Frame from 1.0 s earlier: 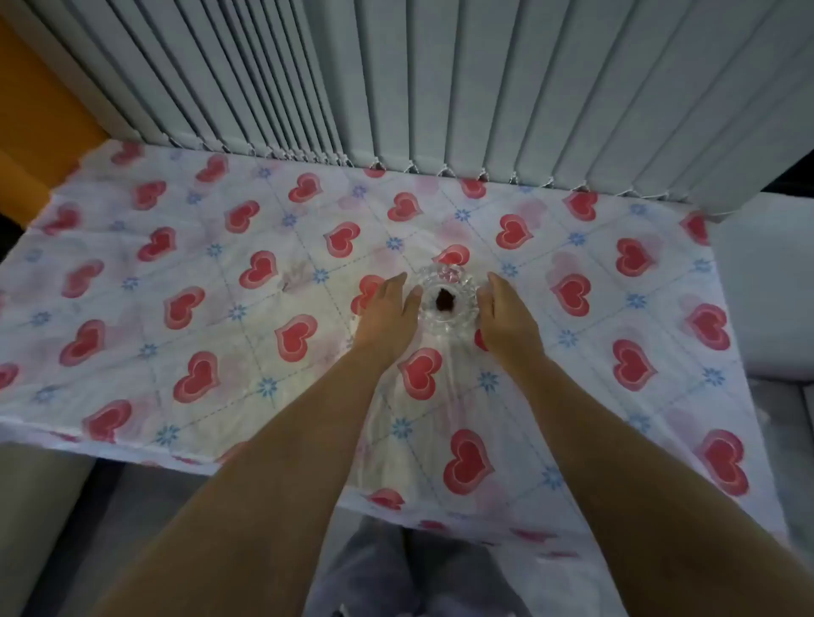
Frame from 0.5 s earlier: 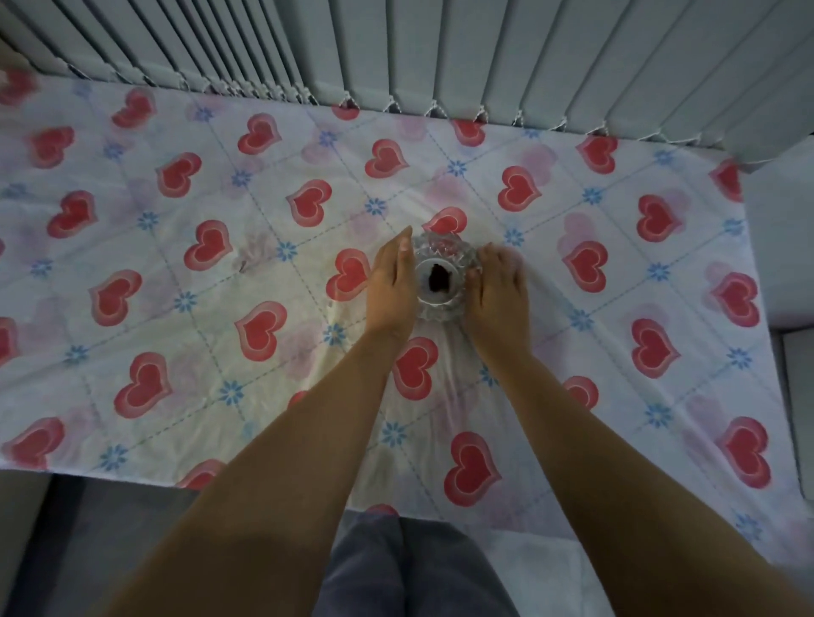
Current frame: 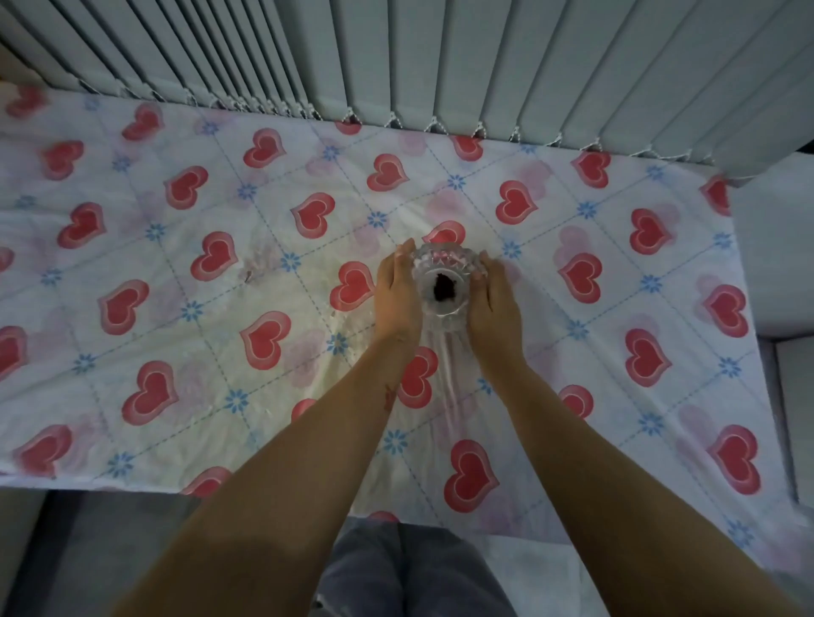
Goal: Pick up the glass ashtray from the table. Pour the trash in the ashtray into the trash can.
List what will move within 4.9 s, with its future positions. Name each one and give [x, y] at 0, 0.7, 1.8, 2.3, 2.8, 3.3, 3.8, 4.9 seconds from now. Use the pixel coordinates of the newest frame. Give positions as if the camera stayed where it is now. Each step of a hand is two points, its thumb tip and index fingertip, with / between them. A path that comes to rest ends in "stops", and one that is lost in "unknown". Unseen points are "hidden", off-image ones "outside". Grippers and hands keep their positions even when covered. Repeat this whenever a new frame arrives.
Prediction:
clear glass ashtray: [444, 285] [438, 290] outside outside outside outside outside outside
dark red scrap of trash: [443, 288] [445, 293] outside outside outside [190, 616] [187, 615] hidden
left hand: [409, 250]/[410, 239] [376, 240]/[398, 229] outside outside outside outside outside outside
right hand: [477, 270]/[471, 263] [495, 246]/[467, 230] outside outside outside [171, 606]/[164, 605] [158, 616]/[153, 610] outside

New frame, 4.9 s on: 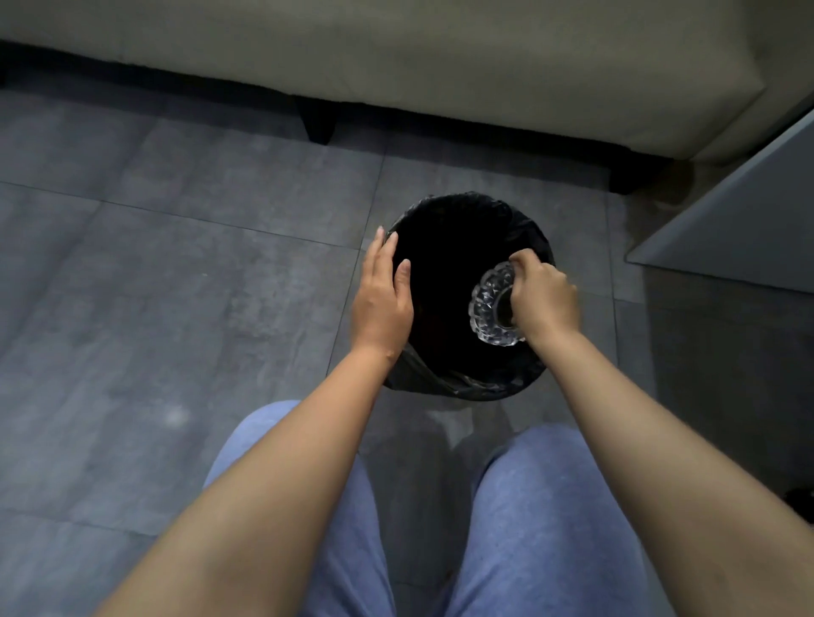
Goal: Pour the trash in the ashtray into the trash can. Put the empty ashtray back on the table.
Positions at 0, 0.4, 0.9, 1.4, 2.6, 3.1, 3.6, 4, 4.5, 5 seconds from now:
clear glass ashtray: [497, 304] [498, 299] [495, 303] [472, 293] hidden hidden hidden hidden hidden hidden
left hand: [403, 260]/[392, 231] [383, 269]/[365, 243] [393, 289]/[365, 259] [434, 246]/[447, 243] unknown

